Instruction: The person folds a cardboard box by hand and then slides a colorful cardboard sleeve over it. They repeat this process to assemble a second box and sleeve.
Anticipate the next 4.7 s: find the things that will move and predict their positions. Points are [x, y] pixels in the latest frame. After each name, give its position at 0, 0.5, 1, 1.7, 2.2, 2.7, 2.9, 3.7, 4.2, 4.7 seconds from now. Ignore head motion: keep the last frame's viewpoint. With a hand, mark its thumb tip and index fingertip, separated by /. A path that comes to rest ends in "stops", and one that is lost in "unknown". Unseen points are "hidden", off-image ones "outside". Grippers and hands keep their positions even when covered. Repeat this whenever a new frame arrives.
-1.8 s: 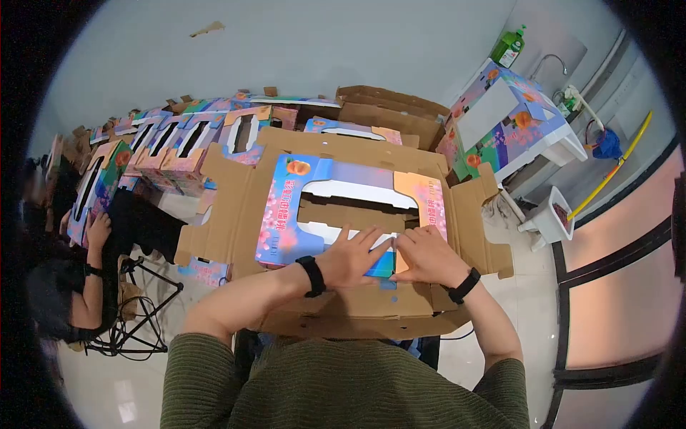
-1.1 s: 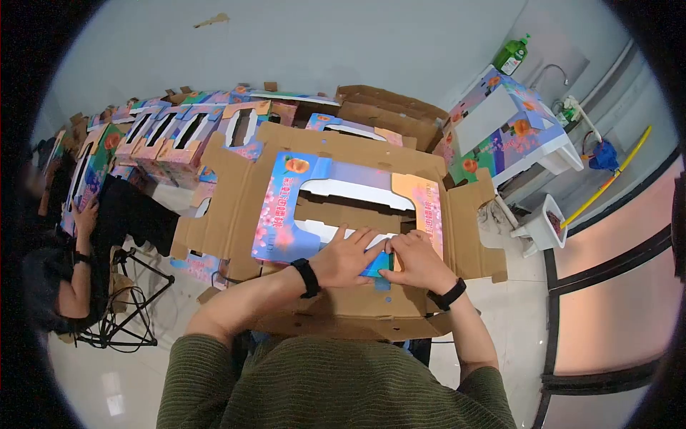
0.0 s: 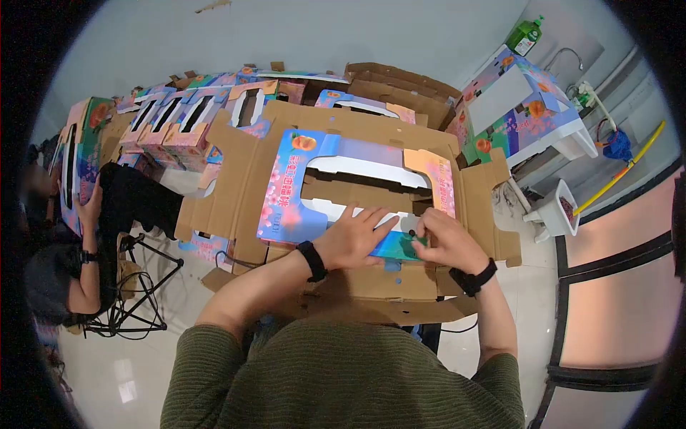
colorful printed cardboard fruit box: [359, 196] [361, 195] [365, 195] [365, 196] [367, 195] [375, 195] [375, 195] [375, 195] [383, 197] [360, 193]
left hand: [381, 262]/[395, 217] [339, 262]/[355, 223] [324, 253]/[319, 237] [329, 162]/[334, 127] [317, 136]/[323, 112] [394, 173]/[399, 146] [411, 180]/[413, 148] [407, 182]/[408, 146] [297, 192]/[296, 178] [225, 196]/[222, 195]
right hand: [415, 247]/[417, 231] [404, 262]/[401, 232] [384, 259]/[375, 231] [384, 258]/[375, 232] [383, 259]/[375, 232] [384, 259]/[375, 232] [384, 259]/[375, 232] [403, 255]/[401, 230] [509, 252]/[506, 240] [502, 254]/[501, 239]

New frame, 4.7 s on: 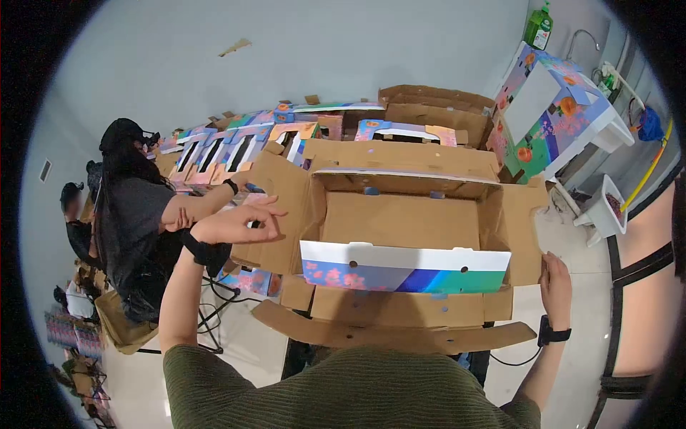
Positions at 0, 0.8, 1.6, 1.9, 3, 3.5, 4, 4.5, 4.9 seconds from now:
colorful printed cardboard fruit box: [400, 228] [403, 228] [413, 233] [403, 244] [407, 241] [406, 238] stops
left hand: [271, 240]/[269, 238] [289, 267]/[287, 234] [296, 266]/[314, 247] [300, 304]/[297, 293] [303, 307]/[307, 290] [305, 316]/[314, 296] [363, 202]/[354, 189] [352, 194]/[343, 172] [338, 198]/[324, 180]
right hand: [548, 272]/[546, 257] [550, 280]/[549, 261] [526, 275]/[532, 245] [507, 302]/[514, 288] [492, 316]/[494, 302] [505, 313]/[507, 288] [479, 192]/[481, 174] [477, 194]/[483, 164] [484, 206]/[492, 186]

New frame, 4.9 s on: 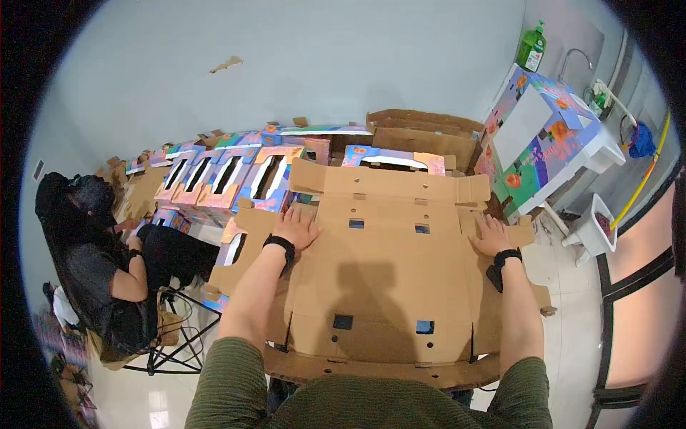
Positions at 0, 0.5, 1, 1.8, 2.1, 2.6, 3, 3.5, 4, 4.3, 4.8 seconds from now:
colorful printed cardboard fruit box: [386, 270] [385, 272] [385, 267] [375, 270] [379, 268] [380, 268] [383, 270] [384, 270] [390, 198] stops
colorful printed cardboard fruit box: [230, 247] [230, 247] [230, 247] [232, 259] [237, 252] [237, 257] [222, 250] [180, 192] [300, 178] [388, 280] [385, 280]
left hand: [321, 231]/[308, 211] [314, 339]/[317, 291] [307, 354]/[304, 312] [248, 308]/[236, 295] [252, 306]/[239, 292] [254, 303]/[241, 293] [242, 288]/[223, 265] [195, 240]/[172, 220] [248, 281]/[232, 225] [317, 337]/[337, 295] [393, 347]/[419, 293]
right hand: [470, 238]/[478, 218] [481, 319]/[488, 283] [489, 330]/[498, 294] [472, 355]/[478, 322] [462, 357]/[471, 325] [455, 352]/[463, 322] [453, 349]/[457, 319] [469, 349]/[471, 317] [516, 331]/[521, 300] [496, 340]/[494, 310] [440, 342]/[436, 303]

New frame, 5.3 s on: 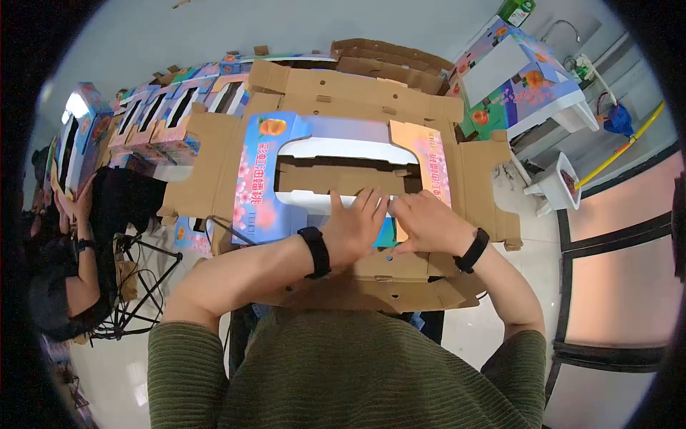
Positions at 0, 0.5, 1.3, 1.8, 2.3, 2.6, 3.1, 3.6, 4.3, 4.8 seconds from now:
left hand: [374, 251]/[381, 198] [372, 251]/[379, 198] [366, 259]/[382, 206] [369, 260]/[380, 206] [368, 258]/[383, 206] [369, 257]/[384, 203] [283, 249]/[294, 203] [295, 250]/[298, 216] [215, 225]/[207, 215] [206, 210]/[195, 195]
right hand: [395, 255]/[400, 214] [416, 245]/[426, 214] [414, 154]/[414, 121] [456, 130]/[457, 106] [493, 154]/[506, 126] [467, 256]/[472, 196] [377, 253]/[366, 213] [349, 254]/[341, 217] [348, 257]/[341, 217] [399, 252]/[399, 209]

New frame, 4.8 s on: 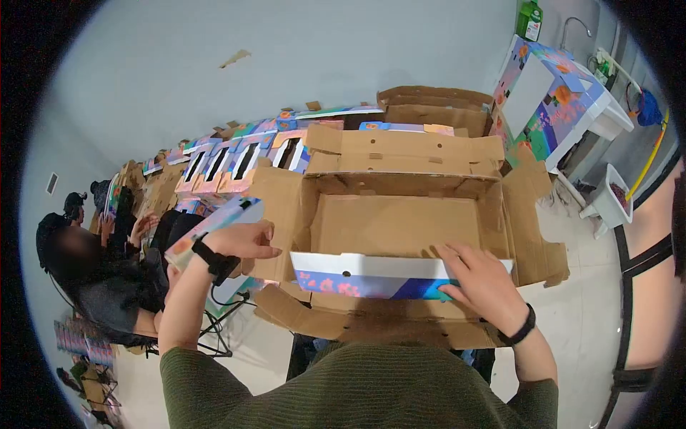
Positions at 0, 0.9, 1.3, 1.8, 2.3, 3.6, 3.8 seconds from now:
left hand: [276, 255]/[266, 242] [266, 254]/[254, 241] [266, 228]/[254, 226] [267, 221]/[258, 225] [267, 230]/[260, 234] [306, 340]/[306, 298] [317, 298]/[329, 251]
right hand: [446, 290]/[444, 251] [537, 269]/[549, 244] [531, 265]/[537, 241] [532, 234]/[532, 226] [536, 232]/[536, 225] [501, 317]/[498, 294] [490, 272]/[482, 238]

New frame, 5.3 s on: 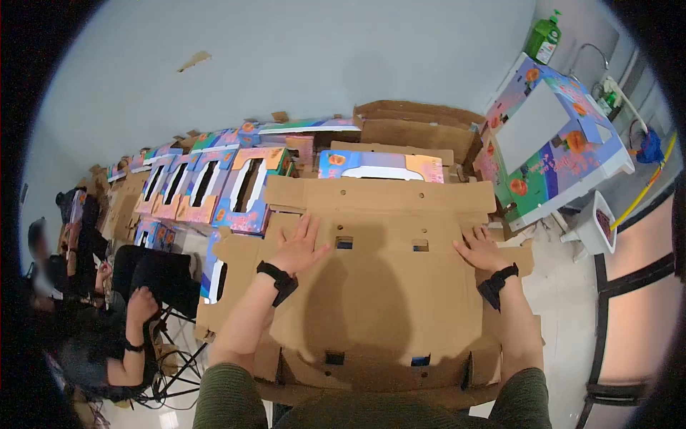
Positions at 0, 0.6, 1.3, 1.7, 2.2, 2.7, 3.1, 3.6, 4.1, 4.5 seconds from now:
colorful printed cardboard fruit box: [381, 300] [376, 303] [380, 303] [382, 297] [387, 289] stops
colorful printed cardboard fruit box: [381, 168] [381, 168] [381, 168] [381, 168] [387, 162] [389, 168] [392, 163] [395, 161] [387, 150] [340, 109]
left hand: [327, 248]/[313, 219] [289, 323]/[277, 282] [272, 301]/[263, 271] [291, 187]/[292, 162] [344, 166]/[337, 156] [331, 167]/[332, 162] [334, 155]/[330, 153] [339, 153]/[331, 154] [361, 138]/[355, 130] [299, 64]/[279, 46]
right hand: [453, 245]/[462, 229] [475, 316]/[483, 280] [481, 328]/[493, 293] [480, 328]/[495, 294] [481, 322]/[495, 289] unknown

